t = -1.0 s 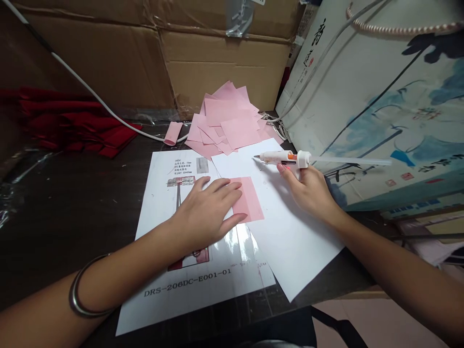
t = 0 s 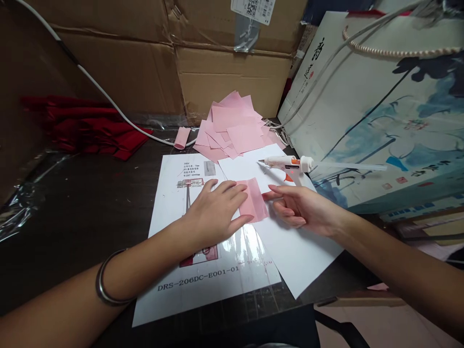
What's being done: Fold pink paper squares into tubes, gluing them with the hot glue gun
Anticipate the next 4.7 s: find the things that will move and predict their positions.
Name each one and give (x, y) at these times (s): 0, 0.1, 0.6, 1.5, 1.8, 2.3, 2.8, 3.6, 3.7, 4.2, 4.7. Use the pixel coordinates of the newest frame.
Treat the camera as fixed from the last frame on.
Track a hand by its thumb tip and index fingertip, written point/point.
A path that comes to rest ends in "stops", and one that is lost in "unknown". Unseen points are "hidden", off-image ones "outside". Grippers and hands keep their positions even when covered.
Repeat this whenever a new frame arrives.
left hand: (252, 216)/(247, 199) (251, 216)/(247, 199) (250, 215)/(244, 200) (240, 210)/(241, 193) (240, 210)/(241, 193) (236, 207)/(241, 191) stops
right hand: (270, 185)/(264, 200) (267, 187)/(261, 199) (264, 199)/(249, 187) (251, 208)/(240, 188) (249, 208)/(239, 188) (247, 208)/(237, 191) (253, 210)/(239, 198) (264, 226)/(244, 217) (265, 229)/(244, 218) (271, 239)/(247, 222) (273, 220)/(251, 215)

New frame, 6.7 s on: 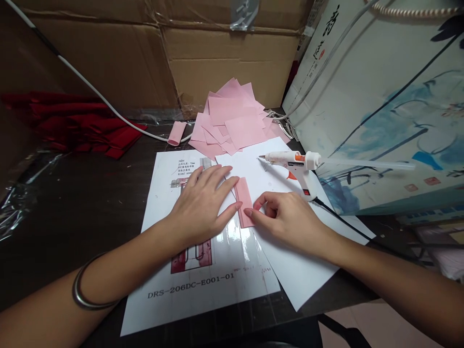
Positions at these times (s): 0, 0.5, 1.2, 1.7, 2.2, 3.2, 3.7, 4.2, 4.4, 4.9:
white hot glue gun: (297, 162) (297, 162) (297, 162) (297, 162) (297, 162) (297, 162) (297, 162) (295, 161) (298, 163) (301, 178)
pink paper square: (244, 202) (249, 174) (250, 191) (250, 190) (248, 193) (236, 200) (229, 199) (228, 199) (224, 195) (226, 193)
left hand: (238, 203)/(239, 181) (248, 201)/(246, 195) (236, 195)/(238, 199) (227, 182)/(228, 185) (234, 192)/(236, 192) (242, 204)/(239, 182) (239, 207)/(239, 192) (239, 202)/(241, 192) (234, 200)/(236, 187) (235, 199)/(236, 186)
right hand: (248, 210)/(258, 216) (247, 195)/(251, 200) (264, 189)/(263, 191) (266, 187)/(265, 192) (265, 190)/(264, 194) (253, 195)/(252, 202) (291, 208)/(293, 187) (283, 167)/(279, 170) (286, 173)/(282, 181) (287, 191)/(283, 197)

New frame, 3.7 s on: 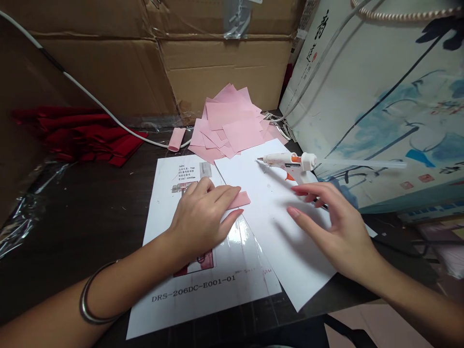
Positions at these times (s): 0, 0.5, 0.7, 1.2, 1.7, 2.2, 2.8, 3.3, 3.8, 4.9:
white hot glue gun: (294, 163) (292, 163) (295, 164) (298, 178) (285, 184) (271, 188) (270, 187) (264, 192) (287, 191) (295, 171)
left hand: (238, 209)/(238, 194) (238, 205)/(240, 194) (233, 203)/(236, 190) (235, 201)/(235, 189) (230, 200)/(234, 198) (231, 203)/(233, 203) (230, 203)/(233, 203) (230, 204)/(232, 203) (228, 203)/(232, 202) (228, 204)/(240, 190)
right hand: (290, 209)/(291, 188) (280, 168)/(277, 171) (283, 175)/(281, 182) (284, 193)/(281, 198) (277, 198)/(276, 203) (270, 200)/(287, 207) (270, 200)/(291, 209) (268, 204)/(277, 214) (279, 204)/(311, 220) (308, 234)/(309, 200)

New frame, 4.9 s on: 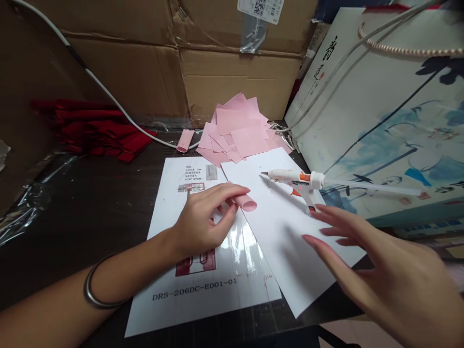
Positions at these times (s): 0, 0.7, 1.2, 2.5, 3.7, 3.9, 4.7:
pink paper square: (243, 201) (250, 211) (248, 215) (246, 213) (253, 210) (253, 211) (255, 199)
left hand: (234, 206)/(248, 193) (241, 223)/(259, 205) (245, 224)/(259, 210) (244, 222)/(259, 215) (247, 220)/(262, 220) (250, 218)/(260, 220) (244, 207)/(255, 196)
right hand: (311, 240)/(313, 208) (265, 219)/(253, 217) (261, 224)/(252, 218) (263, 223)/(256, 219) (261, 222)/(258, 221) (263, 220)/(262, 222) (270, 208)/(268, 207)

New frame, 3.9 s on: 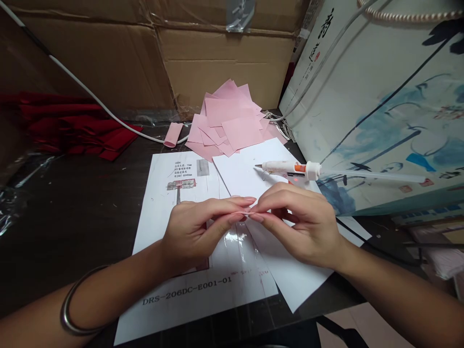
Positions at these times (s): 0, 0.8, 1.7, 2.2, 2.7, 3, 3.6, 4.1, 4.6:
pink paper square: (244, 209) (245, 196) (239, 187) (238, 186) (234, 179) (239, 180) (235, 206) (238, 207) (239, 208)
left hand: (241, 217)/(251, 218) (234, 205)/(246, 192) (233, 202)/(239, 197) (235, 204)/(238, 198) (245, 207)/(240, 212) (235, 203)/(231, 202) (228, 213)/(254, 195) (237, 223)/(257, 187) (239, 223)/(258, 188)
right hand: (255, 218)/(254, 220) (262, 205)/(259, 204) (261, 202)/(250, 193) (259, 199)/(257, 198) (243, 209)/(248, 214) (247, 200)/(252, 209) (253, 205)/(250, 219) (254, 201)/(253, 218) (254, 200)/(252, 217)

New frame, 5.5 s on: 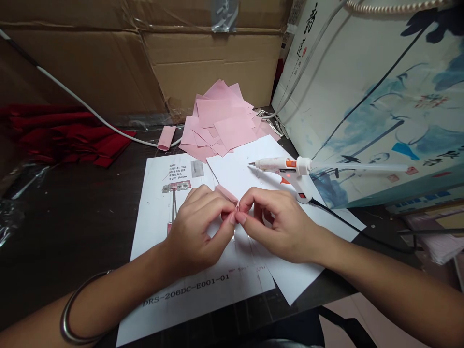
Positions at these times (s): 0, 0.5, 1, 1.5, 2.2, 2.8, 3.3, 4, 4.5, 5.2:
pink paper square: (228, 197) (228, 197) (229, 197) (225, 198) (226, 197) (232, 196) (237, 207) (231, 210) (229, 208) (220, 196)
left hand: (234, 214)/(238, 222) (234, 213)/(240, 220) (234, 210)/(234, 221) (235, 214)/(236, 223) (235, 213)/(236, 224) (235, 215)/(235, 227) (243, 224)/(246, 204) (242, 219)/(244, 204) (239, 218)/(240, 198) (225, 208)/(234, 187)
right hand: (237, 217)/(242, 221) (238, 218)/(245, 223) (244, 212)/(250, 220) (241, 216)/(241, 217) (245, 216)/(239, 219) (247, 218)/(248, 221) (246, 213)/(244, 217) (244, 211)/(242, 212) (248, 210)/(247, 211) (289, 176)/(287, 188)

